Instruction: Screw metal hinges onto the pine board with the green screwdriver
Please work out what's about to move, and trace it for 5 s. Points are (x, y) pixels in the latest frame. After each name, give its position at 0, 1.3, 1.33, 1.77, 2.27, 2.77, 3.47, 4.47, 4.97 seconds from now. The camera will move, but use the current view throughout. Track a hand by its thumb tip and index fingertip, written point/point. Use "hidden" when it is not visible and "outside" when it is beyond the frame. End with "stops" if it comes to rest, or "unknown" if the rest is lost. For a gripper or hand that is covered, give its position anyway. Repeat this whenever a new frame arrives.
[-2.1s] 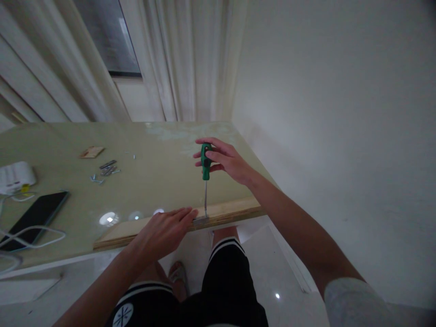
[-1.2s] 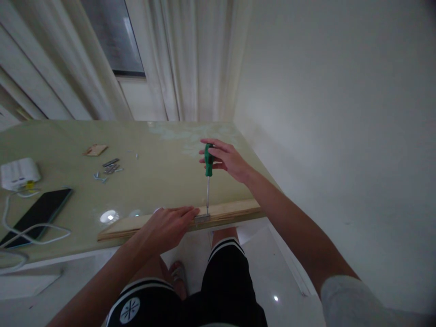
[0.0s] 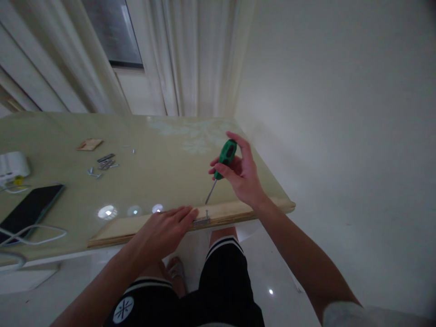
green screwdriver: (221, 169) (258, 276) (259, 279) (271, 295) (266, 301) (258, 302) (226, 241) (226, 239) (242, 279)
stacked pine boards with metal hinge: (198, 216) (199, 216) (200, 216) (207, 220) (209, 227) (207, 232) (189, 209) (193, 218) (200, 234)
left hand: (178, 223)/(197, 214) (173, 242)/(202, 214) (173, 243)/(201, 214) (187, 251)/(200, 217) (176, 255)/(200, 226) (182, 260)/(198, 230) (172, 221)/(190, 206) (168, 235)/(193, 216) (171, 253)/(199, 229)
right hand: (216, 163)/(228, 134) (234, 244)/(235, 225) (235, 245)/(236, 227) (243, 248)/(244, 245) (243, 260)/(245, 254) (237, 284)/(246, 269) (215, 230)/(212, 221) (218, 233)/(216, 213) (236, 247)/(229, 235)

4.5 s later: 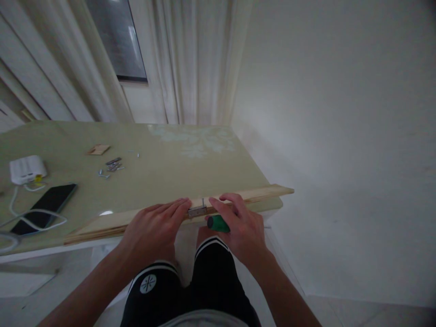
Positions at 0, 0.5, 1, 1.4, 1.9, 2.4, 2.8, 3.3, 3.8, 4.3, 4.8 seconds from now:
green screwdriver: (218, 223) (228, 247) (227, 246) (224, 242) (223, 243) (224, 255) (218, 247) (210, 231) (244, 210) (224, 190) (221, 191)
stacked pine boards with metal hinge: (191, 208) (196, 215) (196, 215) (192, 223) (190, 225) (194, 214) stops
left hand: (170, 222)/(190, 207) (172, 230)/(195, 213) (175, 228)/(191, 214) (183, 229)/(185, 222) (185, 233)/(185, 226) (174, 239)/(188, 221) (172, 236)/(187, 221) (177, 227)/(191, 216) (177, 227)/(193, 218) (205, 225)/(205, 215) (205, 218)/(207, 218)
right hand: (211, 220)/(209, 202) (224, 226)/(218, 215) (225, 226)/(219, 214) (226, 227)/(215, 215) (229, 231)/(213, 219) (222, 230)/(217, 221) (217, 227)/(211, 219) (215, 222)/(207, 216) (241, 206)/(232, 202) (228, 182)/(223, 182) (223, 188)/(218, 186)

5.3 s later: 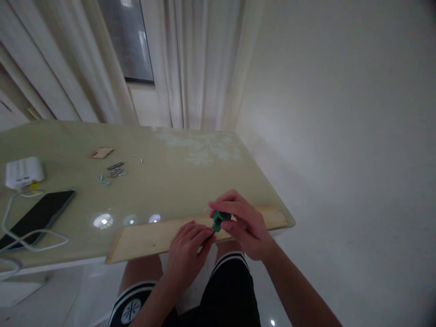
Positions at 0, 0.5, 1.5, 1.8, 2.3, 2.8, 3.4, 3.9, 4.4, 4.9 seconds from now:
green screwdriver: (218, 222) (218, 223) (224, 226) (228, 224) (228, 223) (225, 224) (210, 237) (214, 236) stops
right hand: (225, 225)/(210, 207) (216, 226)/(225, 208) (223, 232)/(225, 219) (231, 228)/(232, 219) (234, 232)/(234, 218) (228, 226)/(223, 219) (215, 227)/(218, 226) (223, 233)/(229, 234) (224, 239)/(231, 241) unknown

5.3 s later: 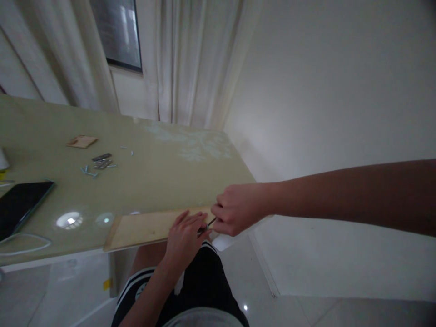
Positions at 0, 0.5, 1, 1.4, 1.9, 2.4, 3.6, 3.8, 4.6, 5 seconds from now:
green screwdriver: (214, 220) (213, 221) (209, 224) (211, 221) (214, 218) (217, 217) (220, 209) (226, 204) (219, 210) (215, 210)
left hand: (206, 228)/(207, 228) (200, 232)/(207, 227) (195, 234)/(206, 228) (194, 234)/(205, 229) (198, 233)/(206, 226) (197, 233)/(206, 228) (198, 234)/(206, 228) (200, 231)/(206, 226) stops
right hand: (222, 219)/(222, 220) (222, 219)/(225, 220) (218, 218)/(221, 219) (208, 219)/(210, 223) (214, 206)/(211, 205) (200, 185)/(202, 197) (217, 201)/(198, 209) (221, 207)/(212, 204) (209, 198)/(218, 195) (217, 213)/(217, 199)

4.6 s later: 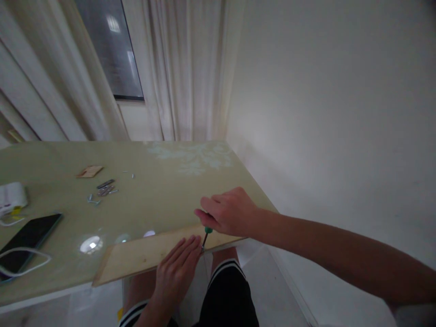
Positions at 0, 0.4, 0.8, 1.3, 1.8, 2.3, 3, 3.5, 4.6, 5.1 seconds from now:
green screwdriver: (208, 230) (203, 230) (210, 228) (205, 227) (202, 226) (207, 227) (204, 246) (201, 236) (205, 199) (203, 196)
right hand: (194, 217)/(208, 211) (205, 234)/(206, 217) (207, 232)/(209, 217) (195, 232)/(206, 216) (194, 236)/(196, 213) (195, 230)/(204, 208) (204, 250)/(199, 242) (202, 248)/(191, 243) (198, 190)/(199, 178) (192, 188)/(195, 178)

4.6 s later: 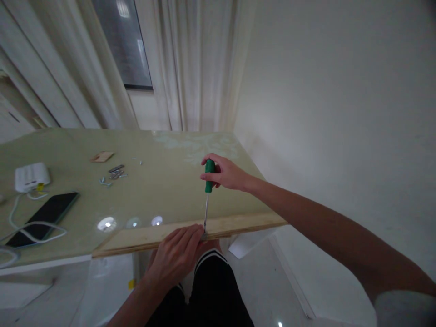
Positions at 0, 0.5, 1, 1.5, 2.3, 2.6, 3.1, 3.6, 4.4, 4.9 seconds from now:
green screwdriver: (208, 186) (206, 184) (205, 187) (247, 194) (227, 202) (217, 175) (212, 167) (211, 169) (211, 182) (203, 188)
stacked pine boards with metal hinge: (193, 232) (193, 230) (195, 230) (192, 234) (198, 200) (195, 185) (196, 179) stops
left hand: (202, 238)/(207, 230) (202, 236)/(206, 228) (204, 237)/(208, 229) (206, 247)/(204, 230) (189, 211)/(188, 193) (188, 193)/(186, 179) (192, 186)/(196, 179) (194, 184)/(197, 181) stops
right hand: (201, 177)/(203, 166) (196, 175)/(199, 166) (192, 177)/(194, 164) (247, 195)/(250, 196) (225, 207)/(226, 202) (216, 176)/(215, 178) (208, 167)/(209, 169) (211, 168)/(211, 170) (209, 183)/(209, 181) (205, 186)/(202, 184)

